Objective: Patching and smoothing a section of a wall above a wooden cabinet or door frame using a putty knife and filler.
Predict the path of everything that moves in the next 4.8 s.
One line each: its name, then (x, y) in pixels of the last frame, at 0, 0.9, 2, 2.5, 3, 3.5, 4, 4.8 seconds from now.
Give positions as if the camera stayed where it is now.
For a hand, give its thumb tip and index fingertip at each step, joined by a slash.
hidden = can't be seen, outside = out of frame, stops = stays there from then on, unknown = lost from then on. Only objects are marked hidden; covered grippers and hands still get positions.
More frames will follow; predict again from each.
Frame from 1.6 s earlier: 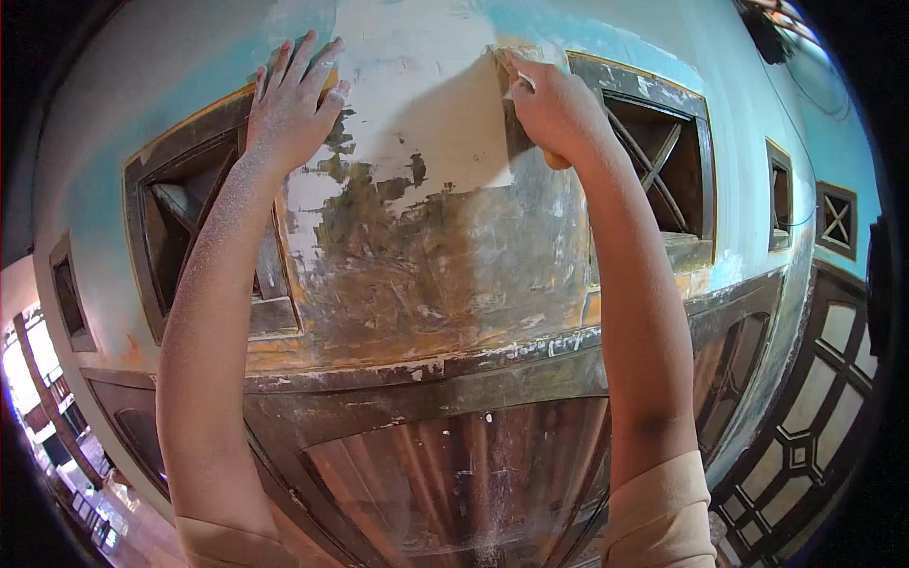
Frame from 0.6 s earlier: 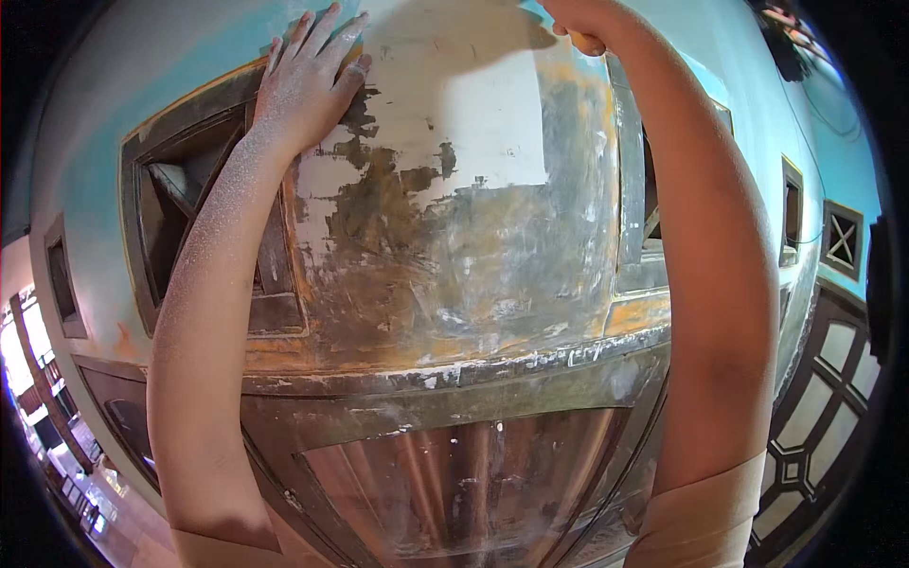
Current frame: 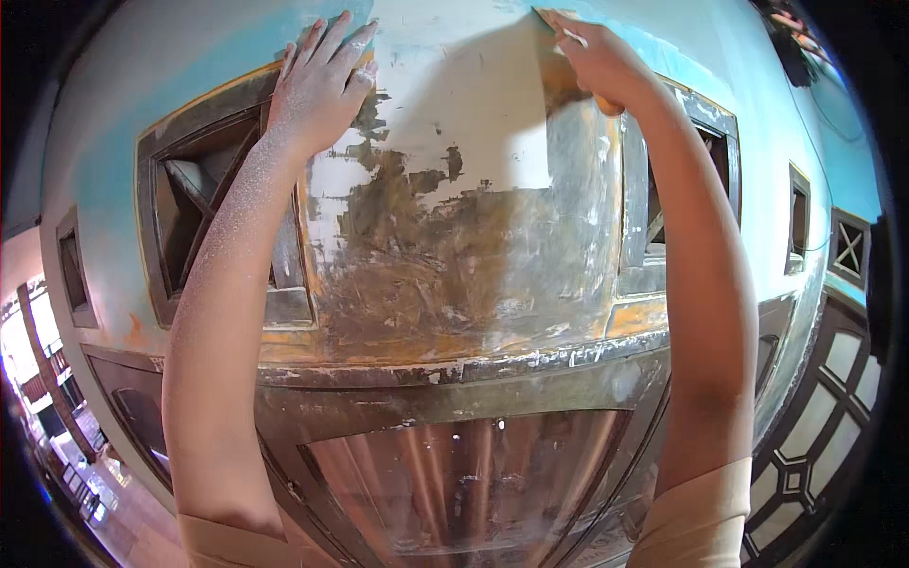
putty knife with yellow handle: (565, 40) (559, 360) (406, 240) (351, 327) (349, 285) (345, 213) (329, 144) (314, 89)
right hand: (563, 42)/(553, 13) (550, 384)/(574, 326) (540, 239)/(537, 210) (545, 128)/(549, 87) stops

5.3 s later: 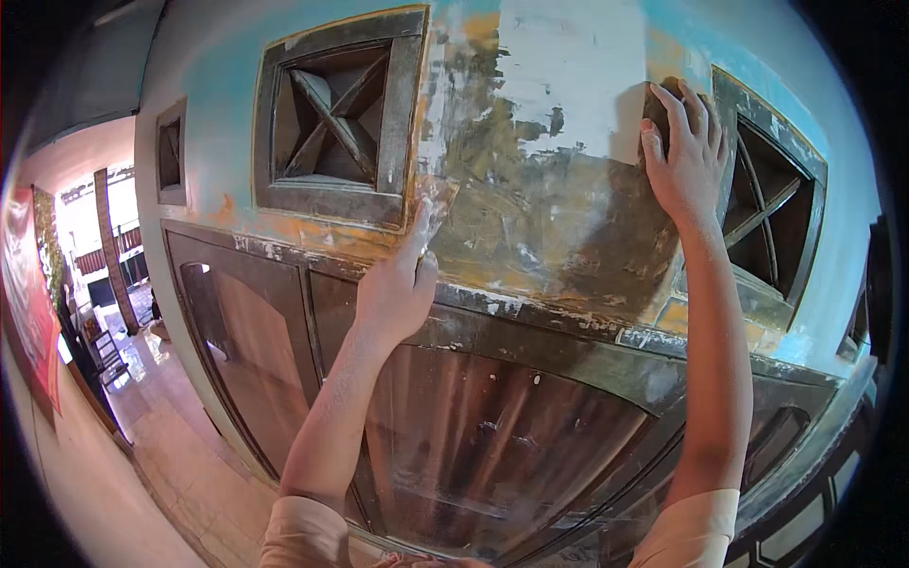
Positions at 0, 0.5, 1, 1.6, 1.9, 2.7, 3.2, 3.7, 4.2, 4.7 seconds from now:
putty knife with yellow handle: (429, 217) (444, 94) (429, 10) (431, 177) (447, 142) (407, 15) (417, 10) outside (424, 183) (434, 144)
left hand: (427, 259)/(419, 201) (434, 128)/(428, 109) (425, 21)/(419, 36) (422, 213)/(426, 161) (439, 181)/(439, 135) outside outside outside (414, 215)/(423, 166) (423, 192)/(427, 147)

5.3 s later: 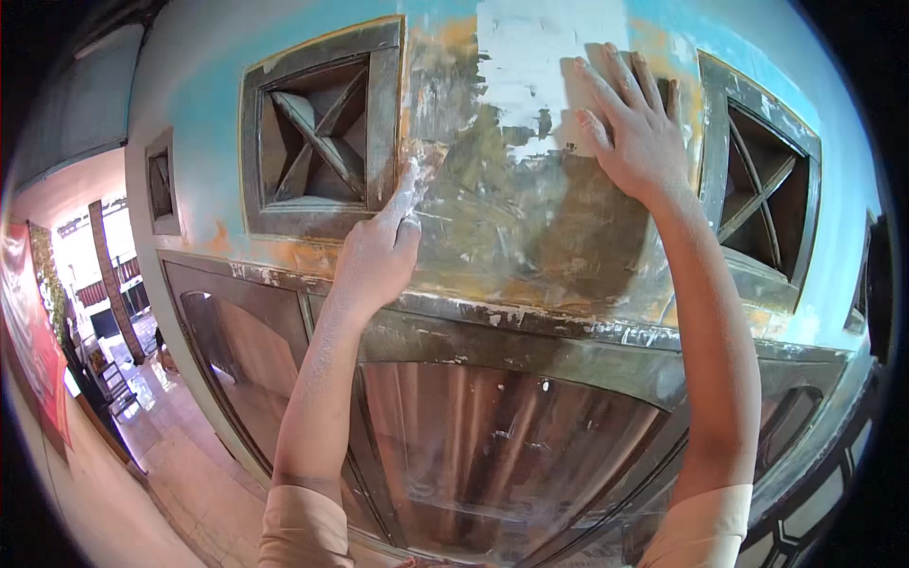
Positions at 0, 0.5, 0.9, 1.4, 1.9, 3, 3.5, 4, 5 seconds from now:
putty knife with yellow handle: (416, 176) (431, 102) (421, 3) (393, 7) (393, 1) (429, 281) (456, 210) (495, 165) (478, 182)
left hand: (408, 217)/(405, 166) (427, 132)/(425, 98) (442, 22)/(423, 22) outside outside (423, 327)/(415, 265) (458, 267)/(444, 200) (489, 230)/(476, 157) (480, 237)/(461, 171)

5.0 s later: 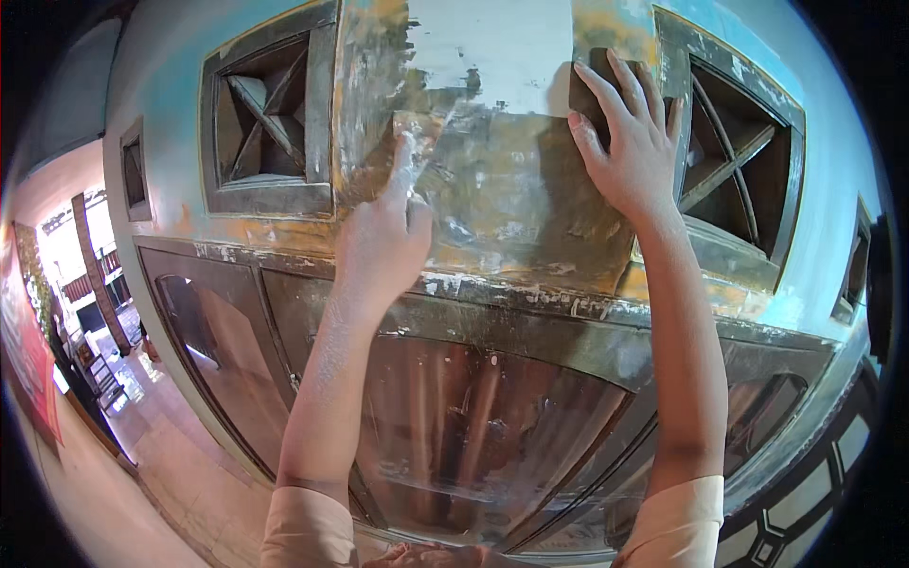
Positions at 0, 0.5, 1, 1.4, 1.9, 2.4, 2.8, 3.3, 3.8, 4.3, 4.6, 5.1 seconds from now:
putty knife with yellow handle: (412, 151) (375, 71) (376, 27) outside outside outside outside outside (384, 150) (389, 103) (389, 74) (391, 32)
left hand: (413, 205)/(395, 141) (373, 103)/(362, 65) (368, 57)/(362, 38) (374, 22)/(369, 19) outside outside outside (407, 5)/(379, 6) (375, 199)/(371, 139) (388, 150)/(376, 102) (388, 114)/(375, 70) (386, 62)/(376, 43)

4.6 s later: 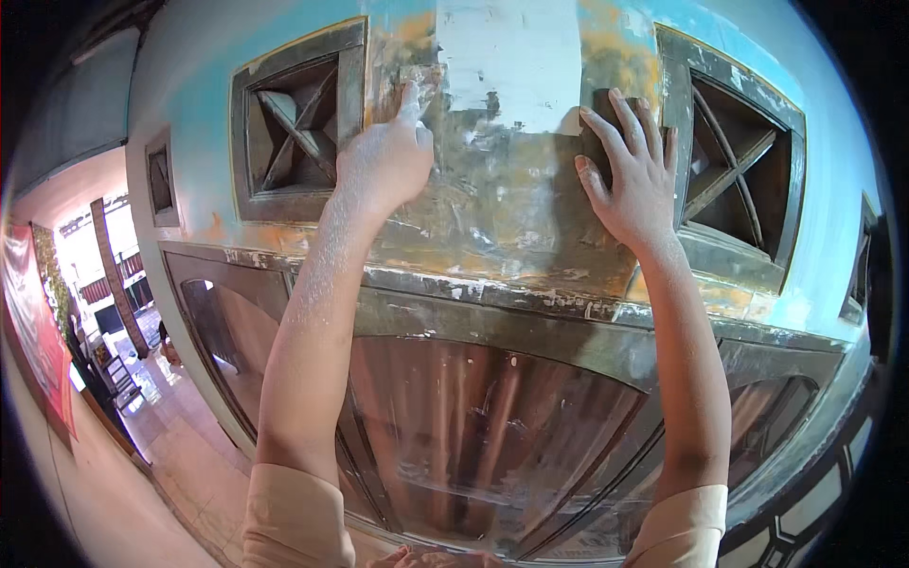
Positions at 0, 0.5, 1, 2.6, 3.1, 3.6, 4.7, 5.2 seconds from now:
putty knife with yellow handle: (416, 94) (416, 53) (415, 17) outside (391, 8) (387, 5) (391, 255) (414, 283)
left hand: (417, 132)/(402, 90) (413, 82)/(401, 63) (398, 60)/(399, 57) outside (388, 32)/(371, 38) (389, 39)/(378, 28) (388, 291)/(382, 237) (414, 322)/(403, 264)

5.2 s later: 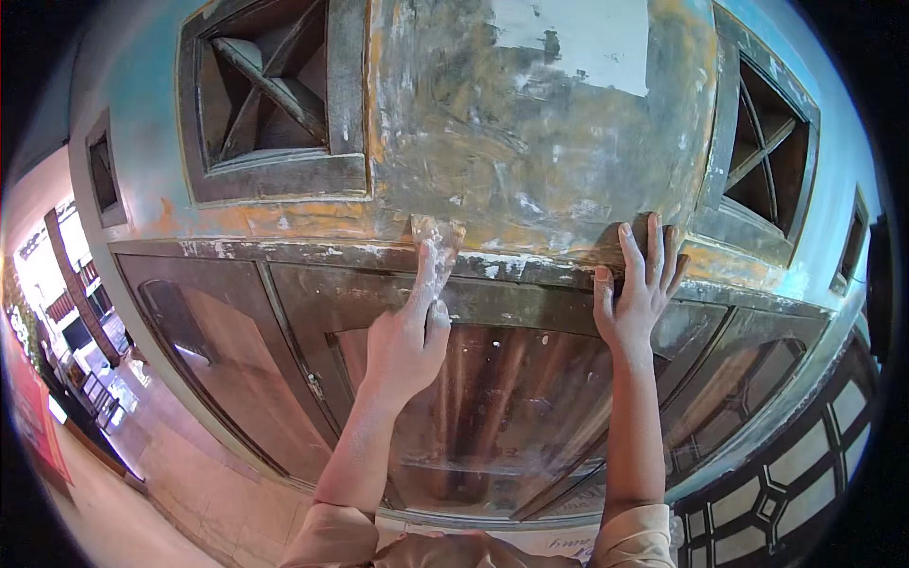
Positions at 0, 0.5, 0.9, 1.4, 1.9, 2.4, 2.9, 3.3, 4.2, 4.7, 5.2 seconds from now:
putty knife with yellow handle: (435, 261) (458, 281) (481, 254) (496, 279) (459, 238) (513, 232) (521, 214) (491, 95) (528, 122) (559, 91) (568, 115)
left hand: (437, 307)/(420, 238) (461, 328)/(443, 269) (475, 311)/(465, 241) (474, 326)/(484, 267) (436, 281)/(456, 227) (468, 289)/(492, 231) (496, 271)/(505, 204) (491, 148)/(471, 86) (538, 164)/(507, 101) (558, 148)/(536, 77) (572, 172)/(543, 98)
right hand: (605, 263)/(620, 225) (620, 284)/(632, 248) (694, 244)/(703, 208) (719, 261)/(727, 226) (731, 269)/(742, 235) unknown

